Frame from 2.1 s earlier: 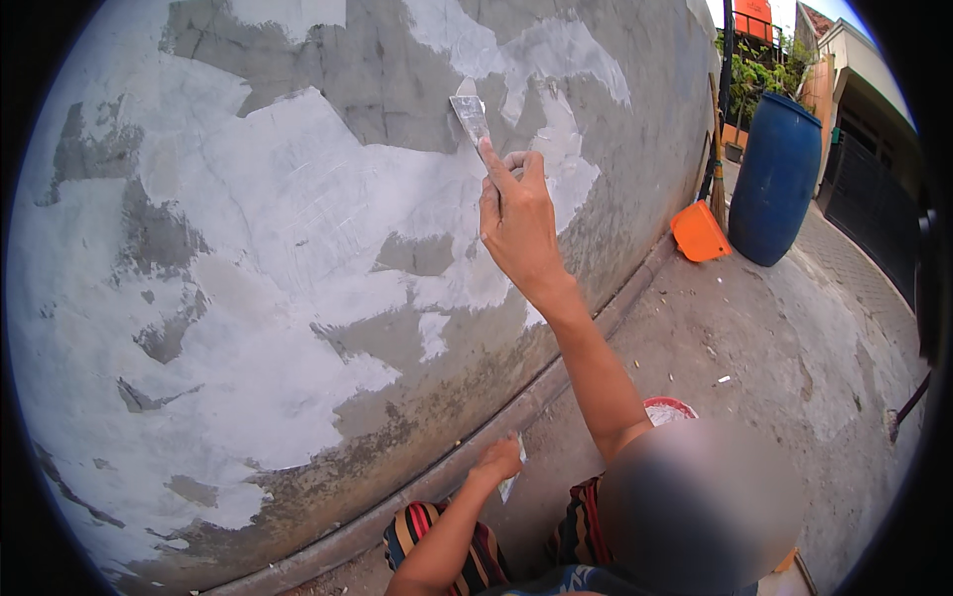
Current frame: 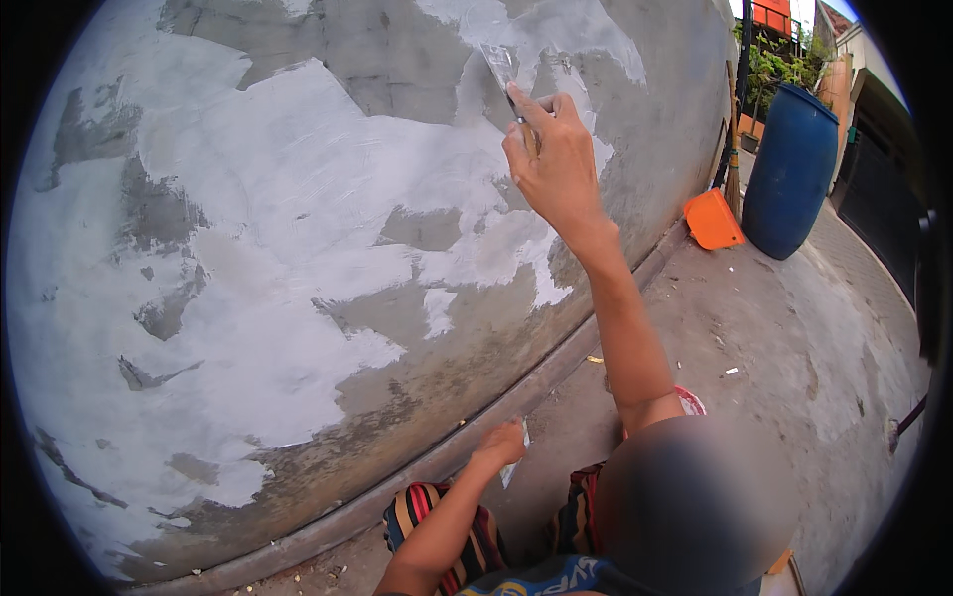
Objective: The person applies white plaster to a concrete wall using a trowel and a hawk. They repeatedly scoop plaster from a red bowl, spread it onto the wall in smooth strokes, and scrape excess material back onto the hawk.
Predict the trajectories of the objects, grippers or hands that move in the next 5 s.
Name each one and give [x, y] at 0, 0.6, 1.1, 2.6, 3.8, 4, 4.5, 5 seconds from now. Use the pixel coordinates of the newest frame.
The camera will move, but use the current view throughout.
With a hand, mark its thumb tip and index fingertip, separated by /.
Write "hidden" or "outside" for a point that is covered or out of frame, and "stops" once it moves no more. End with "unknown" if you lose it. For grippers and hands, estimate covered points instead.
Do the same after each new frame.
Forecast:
narrow putty knife with wooden handle: [508, 82] [488, 202] [410, 119] [451, 155] [531, 243] [553, 325] [547, 377] [587, 367]
square shiny metal plate (hawk): [514, 457] [515, 414] [515, 429] [515, 439] [521, 401] [503, 378] stops
left hand: [512, 441]/[511, 420] [507, 403]/[497, 387] [507, 413]/[501, 397] [509, 427]/[507, 399] [503, 388]/[490, 370] [483, 369]/[489, 359] [491, 370]/[497, 361] [496, 369]/[499, 364]
right hand: [514, 134]/[513, 87] [507, 261]/[490, 209] [468, 168]/[423, 131] [485, 211]/[457, 161] [552, 284]/[538, 241] [566, 354]/[555, 322] [579, 392]/[554, 376] [599, 372]/[586, 380]

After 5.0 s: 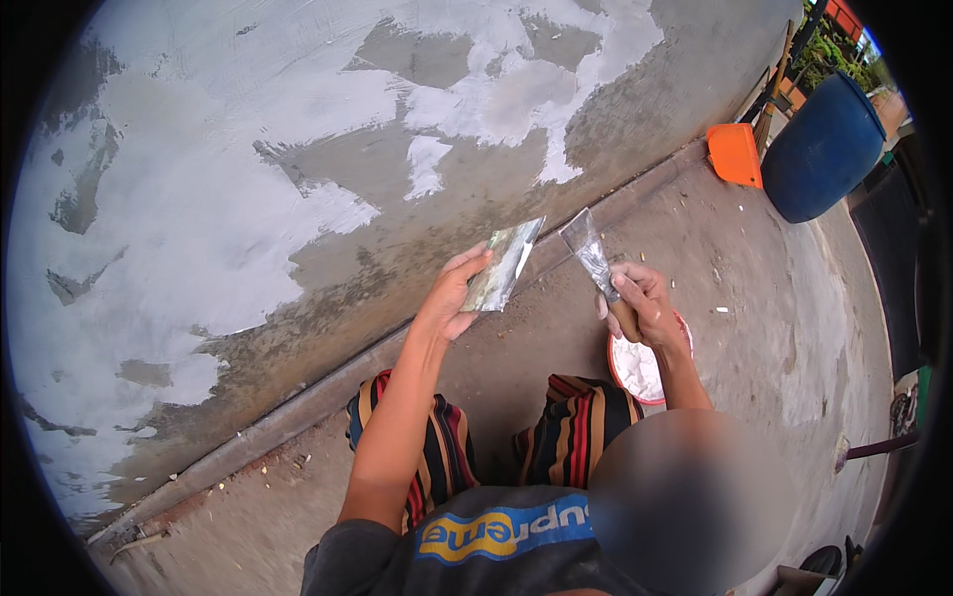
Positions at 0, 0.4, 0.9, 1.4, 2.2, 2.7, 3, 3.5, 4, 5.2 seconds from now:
narrow putty knife with wooden handle: [599, 268] [563, 294] [585, 275] [593, 268] [567, 263] [564, 268] [567, 268] [568, 266] [572, 262] [578, 265]
square shiny metal plate (hawk): [502, 267] [494, 267] [505, 299] [508, 296] [487, 276] [488, 273] [490, 275] stops
left hand: [489, 249]/[493, 243] [482, 251]/[490, 242] [494, 270]/[497, 257] [493, 267]/[497, 256] [479, 257]/[477, 249] [476, 255]/[478, 248] [480, 257]/[483, 249] stops
right hand: [611, 278]/[593, 283] [585, 296]/[579, 310] [611, 290]/[608, 269] [615, 286]/[614, 274] [587, 284]/[586, 271] [589, 286]/[587, 276] [592, 285]/[592, 278] [593, 283]/[592, 277] [595, 279]/[595, 267] [601, 281]/[603, 281]

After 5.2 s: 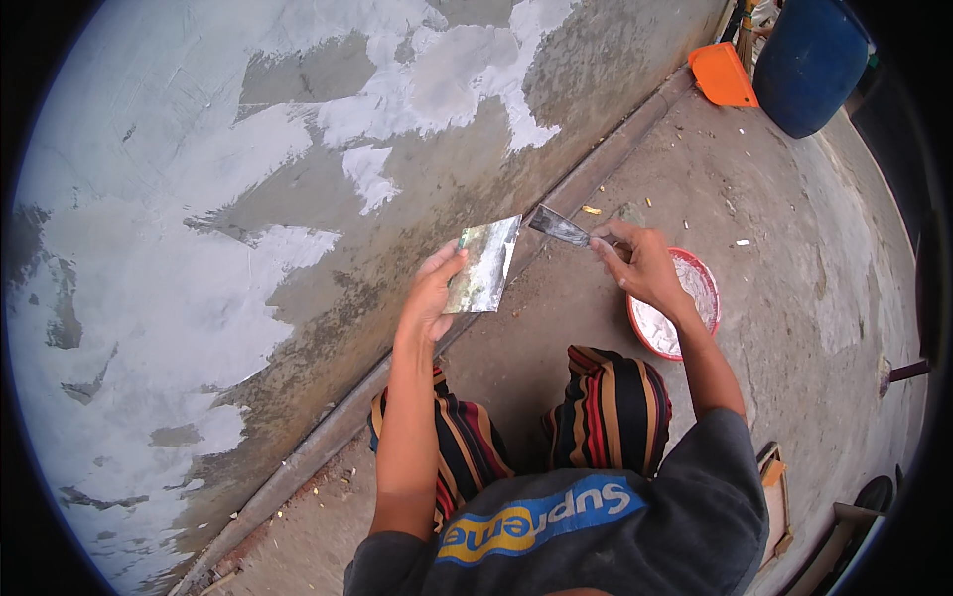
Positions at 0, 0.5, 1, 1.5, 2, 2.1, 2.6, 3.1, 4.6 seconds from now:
narrow putty knife with wooden handle: [569, 232] [557, 239] [554, 241] [553, 252] [563, 236] [564, 240] [568, 260] [563, 288] [574, 268]
square shiny metal plate (hawk): [484, 265] [485, 265] [483, 266] [477, 264] [485, 272] [489, 276] [497, 285] stops
left hand: [468, 249]/[465, 240] [468, 250]/[464, 241] [463, 247]/[474, 238] [462, 248]/[470, 237] [467, 251]/[471, 238] [469, 253]/[472, 240] [481, 260]/[481, 246] [485, 265]/[491, 259] [486, 266]/[487, 255]
right hand: [597, 245]/[601, 244] [576, 248]/[573, 252] [574, 254]/[569, 255] [579, 266]/[577, 263] [590, 250]/[591, 251] [591, 252]/[592, 250] [591, 269]/[592, 270] [583, 290]/[586, 293] [592, 277]/[595, 281]

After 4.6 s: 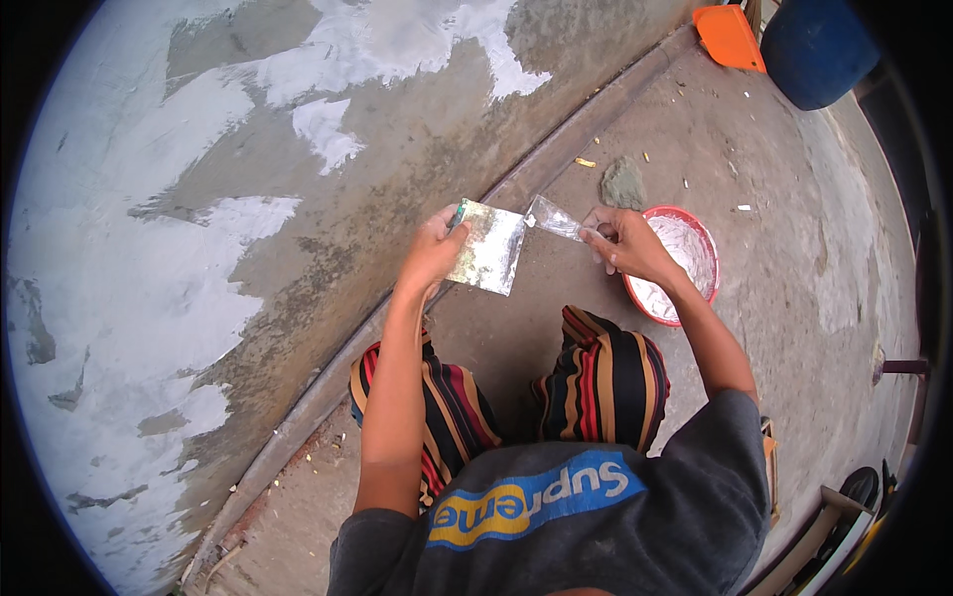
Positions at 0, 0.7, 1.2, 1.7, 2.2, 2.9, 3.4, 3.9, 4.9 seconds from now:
narrow putty knife with wooden handle: [564, 225] [557, 247] [566, 238] [578, 268] [537, 304] [558, 274] [515, 315] [539, 317] [386, 36]
square shiny metal plate (hawk): [487, 247] [486, 244] [487, 245] [490, 275] [495, 269] [492, 269] [494, 262] [497, 255] [515, 278]
left hand: [468, 222]/[470, 210] [470, 222]/[473, 212] [469, 221]/[470, 208] [492, 245]/[492, 224] [493, 240]/[495, 222] [489, 238]/[486, 219] [486, 237]/[485, 220] [484, 234]/[480, 218] [512, 266]/[519, 248]
right hand: [584, 236]/[588, 241] [580, 264]/[581, 261] [586, 254]/[589, 257] [592, 262]/[617, 267] [557, 290]/[580, 280] [571, 268]/[597, 262] [536, 303]/[557, 290] [553, 306]/[577, 314] [410, 107]/[391, 40]

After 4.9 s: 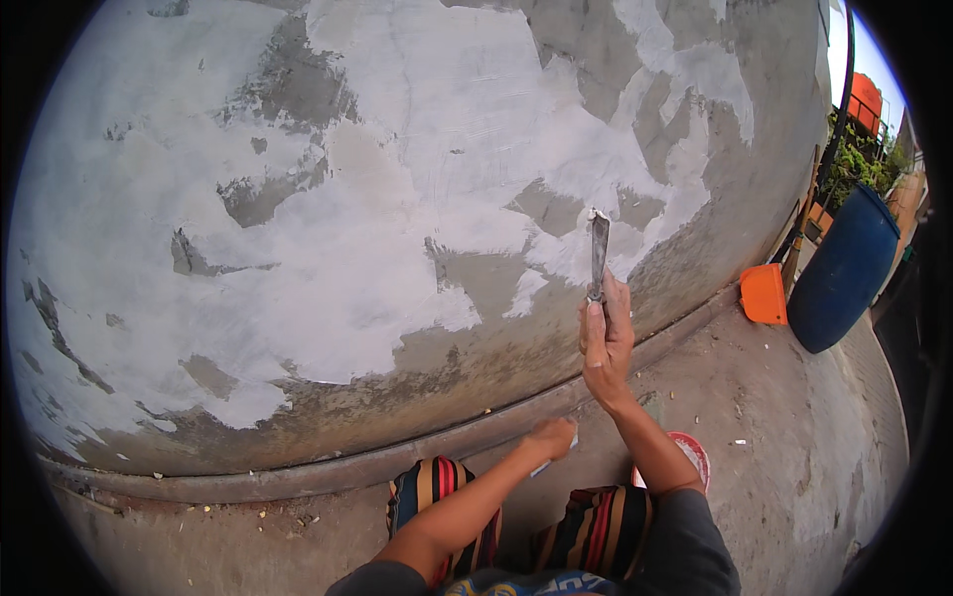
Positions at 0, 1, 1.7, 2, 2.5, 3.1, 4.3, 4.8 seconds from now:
narrow putty knife with wooden handle: [599, 262] [516, 326] [548, 282] [585, 122] [554, 79] [575, 61] [567, 66] [559, 86]
right hand: [592, 306]/[600, 266] [545, 355]/[520, 331] [570, 316]/[559, 286] [600, 179]/[600, 132] [598, 135]/[573, 85] [644, 104]/[596, 67] [641, 108]/[592, 71] [617, 137]/[579, 95]

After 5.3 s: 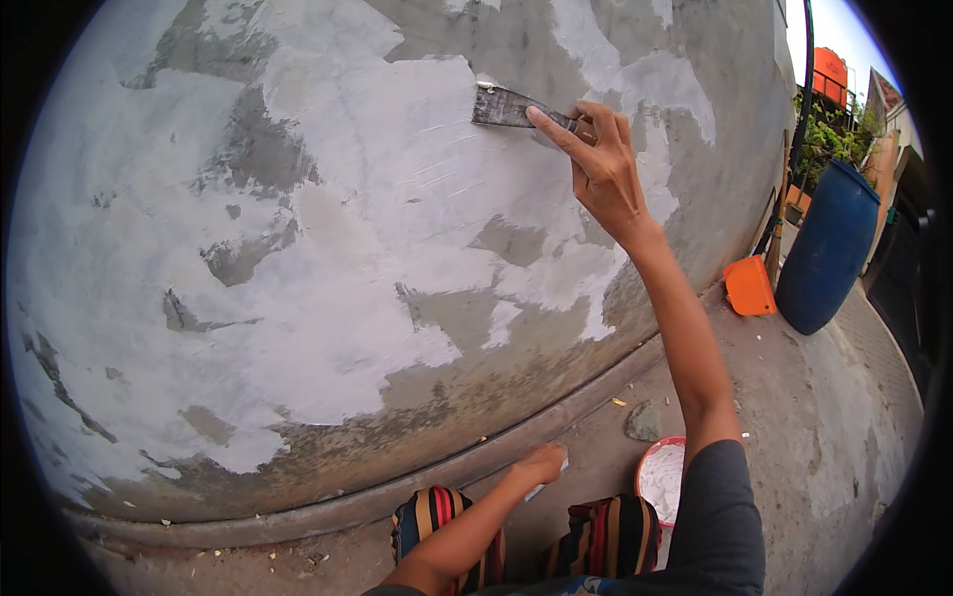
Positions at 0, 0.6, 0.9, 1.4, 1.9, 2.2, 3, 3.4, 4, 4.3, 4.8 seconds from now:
narrow putty knife with wooden handle: [517, 110] [531, 134] [521, 127] [533, 112] [585, 111] [553, 111] [566, 128] [553, 139] [575, 140] [563, 129] [586, 115]
right hand: [583, 149]/[534, 117] [592, 163]/[546, 135] [586, 156]/[539, 129] [594, 140]/[553, 112] [605, 140]/[602, 121] [576, 131]/[584, 140] [588, 146]/[608, 162] [572, 165]/[587, 181] [592, 161]/[605, 176] [595, 144]/[614, 154] [613, 121]/[639, 119]

